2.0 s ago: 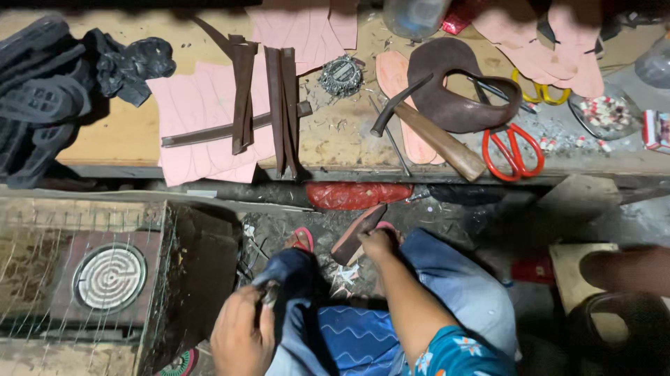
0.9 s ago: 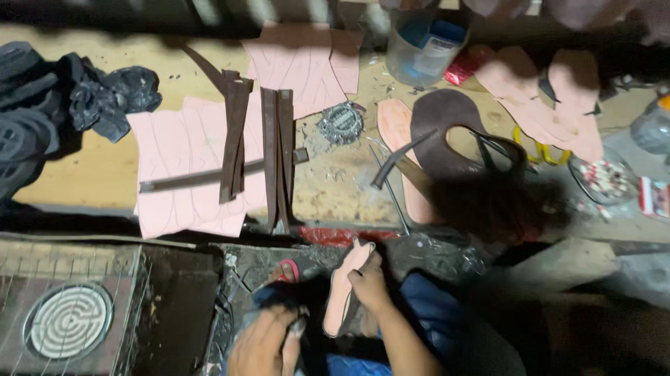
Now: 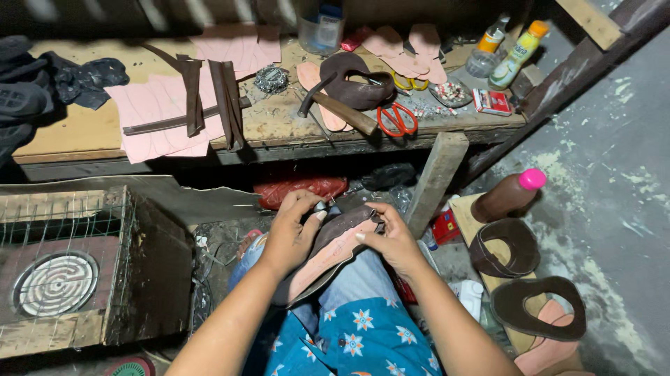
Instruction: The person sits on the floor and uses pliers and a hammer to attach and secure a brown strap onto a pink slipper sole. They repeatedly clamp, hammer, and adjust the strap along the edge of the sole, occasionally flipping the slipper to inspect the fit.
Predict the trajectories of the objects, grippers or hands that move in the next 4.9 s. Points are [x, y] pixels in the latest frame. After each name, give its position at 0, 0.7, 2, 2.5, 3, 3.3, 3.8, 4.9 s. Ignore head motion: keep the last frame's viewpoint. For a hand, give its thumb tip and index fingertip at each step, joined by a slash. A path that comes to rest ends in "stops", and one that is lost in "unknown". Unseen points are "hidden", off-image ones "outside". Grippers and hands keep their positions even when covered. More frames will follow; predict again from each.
brown shoe with pink sole on a last: [326, 256] [338, 254] [313, 235] [311, 254] [313, 252] [316, 250] [313, 249] [310, 248]
metal pliers: [318, 210] [351, 195] [347, 207] [348, 237] stops
left hand: [321, 215]/[321, 201] [342, 198]/[344, 189] [316, 238]/[313, 204] [323, 217]/[320, 201] [334, 242]/[332, 212] [336, 240]/[334, 211] [334, 243]/[336, 213] [332, 229]/[333, 214]
right hand: [360, 235]/[364, 206] [353, 208]/[348, 185] [341, 215]/[340, 207] [346, 253]/[347, 236] [370, 249]/[366, 237] [372, 248]/[368, 237] [368, 254]/[367, 244] [358, 249]/[360, 247]

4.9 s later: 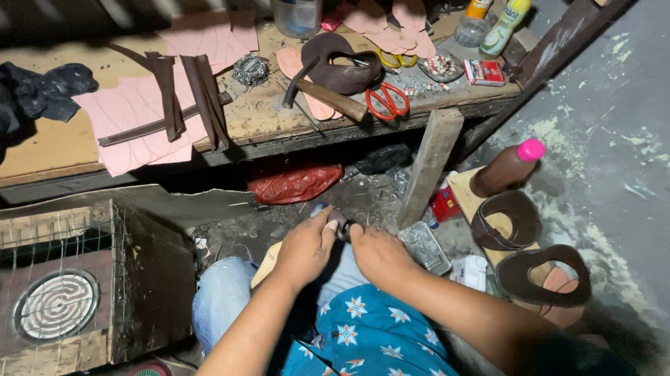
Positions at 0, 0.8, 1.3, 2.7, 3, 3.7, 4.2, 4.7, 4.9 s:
metal pliers: [350, 229] [348, 229] [357, 240] [354, 247] [346, 237] [345, 240] [347, 240] [345, 254] [341, 250]
left hand: [333, 225]/[332, 209] [335, 226]/[333, 220] [343, 239]/[339, 223] [341, 241]/[341, 228] [332, 232]/[334, 225] [330, 231]/[335, 220] [330, 239]/[329, 224] [324, 241]/[328, 223] [326, 232]/[330, 223]
right hand: [362, 241]/[363, 238] [362, 244]/[362, 239] [370, 252]/[370, 246] [365, 257]/[369, 246] [355, 247]/[356, 241] [351, 254]/[357, 250] [352, 259]/[358, 242] [335, 281]/[351, 279] [329, 277]/[336, 274]

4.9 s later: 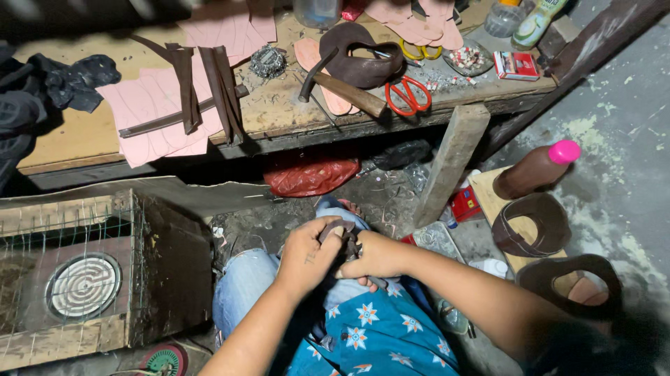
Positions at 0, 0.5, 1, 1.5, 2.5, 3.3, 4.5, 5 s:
brown shoe with pink sole on a last: [331, 240] [337, 230] [338, 231] [308, 250] [315, 275] [313, 276] [324, 247] [329, 250]
metal pliers: [354, 250] [370, 288] [384, 299] stops
hammer with wooden handle: [342, 91] [342, 91] [342, 91] [335, 79] [418, 205] [324, 239] [407, 256] [435, 244]
left hand: [339, 231]/[344, 222] [339, 231]/[331, 220] [340, 234]/[331, 223] [303, 202]/[305, 192] [278, 199]/[318, 202] [267, 197]/[314, 201] [331, 256]/[327, 227] [335, 253]/[332, 225]
right hand: [341, 276]/[348, 274] [363, 314]/[371, 284] [360, 169]/[368, 149] [349, 111]/[366, 95] [365, 233]/[369, 230] [351, 261]/[360, 243] [412, 282]/[410, 262] [417, 262]/[419, 266]

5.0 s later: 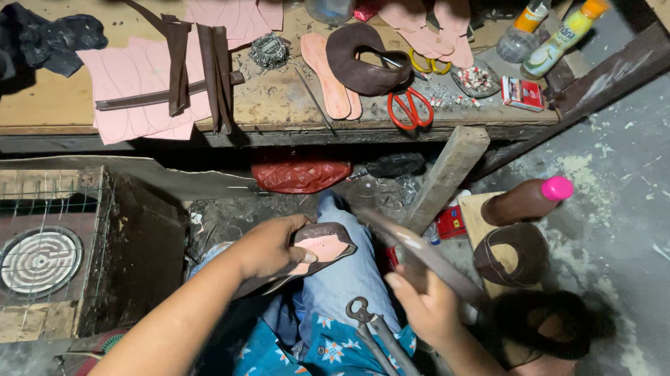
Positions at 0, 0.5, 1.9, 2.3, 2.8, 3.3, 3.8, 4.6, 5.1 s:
brown shoe with pink sole on a last: [307, 256] [305, 255] [178, 264] [181, 255] [173, 259] [178, 280] [174, 267] [219, 272] [176, 259]
metal pliers: [377, 334] [377, 334] [377, 334] [353, 288] [305, 270] [193, 343] [174, 290] [186, 308] [128, 283]
hammer with wooden handle: [417, 267] [371, 257] [314, 109] [322, 117] stops
left hand: [312, 260]/[313, 230] [313, 259]/[303, 234] [147, 222]/[141, 200] [169, 224]/[156, 195] [167, 236]/[157, 217] [185, 286]/[193, 254] [182, 261]/[166, 229] [229, 280]/[219, 237] [184, 258]/[168, 219]
right hand: [395, 280]/[396, 284] [372, 280]/[384, 262] [332, 133]/[321, 105] [357, 273]/[368, 250] [321, 282]/[320, 263] [238, 298]/[210, 308] [215, 287]/[203, 273] [270, 282]/[272, 257] [222, 253]/[227, 234]

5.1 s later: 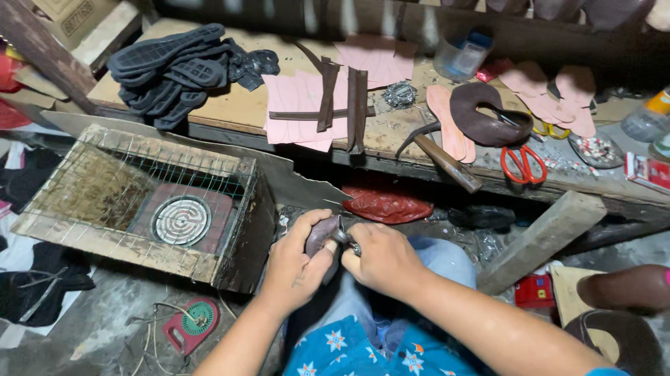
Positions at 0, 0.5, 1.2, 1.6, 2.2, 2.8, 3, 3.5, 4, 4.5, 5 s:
brown shoe with pink sole on a last: [325, 244] [366, 249] [385, 263] [373, 265] [393, 271] [389, 277] [374, 280] [387, 281] [392, 279] [386, 283] [386, 281]
metal pliers: [350, 243] [383, 235] [408, 254] [406, 290] [428, 284] [414, 285] [414, 315] [419, 304] [422, 300] [408, 328] [413, 332]
left hand: [330, 245]/[326, 212] [363, 241]/[357, 209] [378, 245]/[381, 231] [375, 253]/[377, 243] [396, 267]/[396, 251] [387, 258]/[388, 240] [380, 262]/[382, 251] [384, 273]/[383, 257] [392, 275]/[393, 260] [382, 270]/[382, 256] [376, 279]/[378, 262]
right hand: [347, 251]/[353, 237] [380, 247]/[393, 234] [406, 293]/[414, 276] [389, 303]/[382, 290] [428, 296]/[429, 284] [401, 311]/[411, 298] [387, 318]/[390, 313] [402, 319]/[396, 296] [399, 299]/[406, 292] [379, 331]/[380, 332] [384, 323]/[384, 328]

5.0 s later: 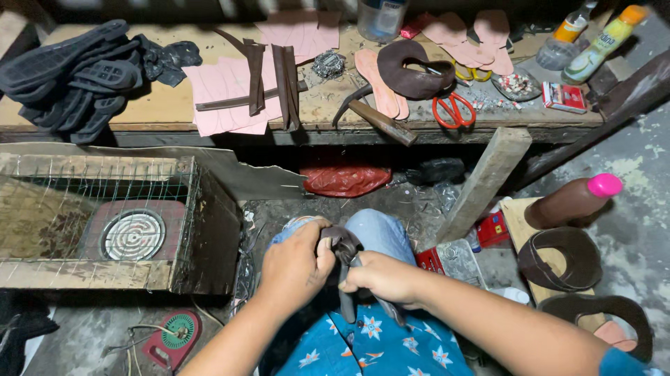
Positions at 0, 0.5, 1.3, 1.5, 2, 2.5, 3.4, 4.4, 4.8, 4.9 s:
brown shoe with pink sole on a last: [337, 244] [334, 232] [332, 237] [337, 237] [329, 236] [325, 234] stops
metal pliers: [356, 280] [345, 248] [344, 282] [357, 287] [330, 263] [331, 278] [344, 278] [328, 258] [317, 252] [324, 253]
left hand: [327, 244]/[327, 228] [327, 230]/[327, 217] [318, 236]/[315, 221] [324, 246]/[321, 230] [312, 236]/[317, 223] [301, 235]/[303, 224] [304, 238]/[297, 227] [309, 245]/[304, 226] [301, 237]/[305, 222] [301, 238]/[305, 223]
right hand: [347, 285]/[348, 290] [337, 258]/[344, 251] [331, 278]/[321, 282] [342, 280]/[337, 290] [326, 282]/[335, 266] [327, 267]/[306, 275] [335, 268]/[312, 276] [326, 268]/[333, 261] stops

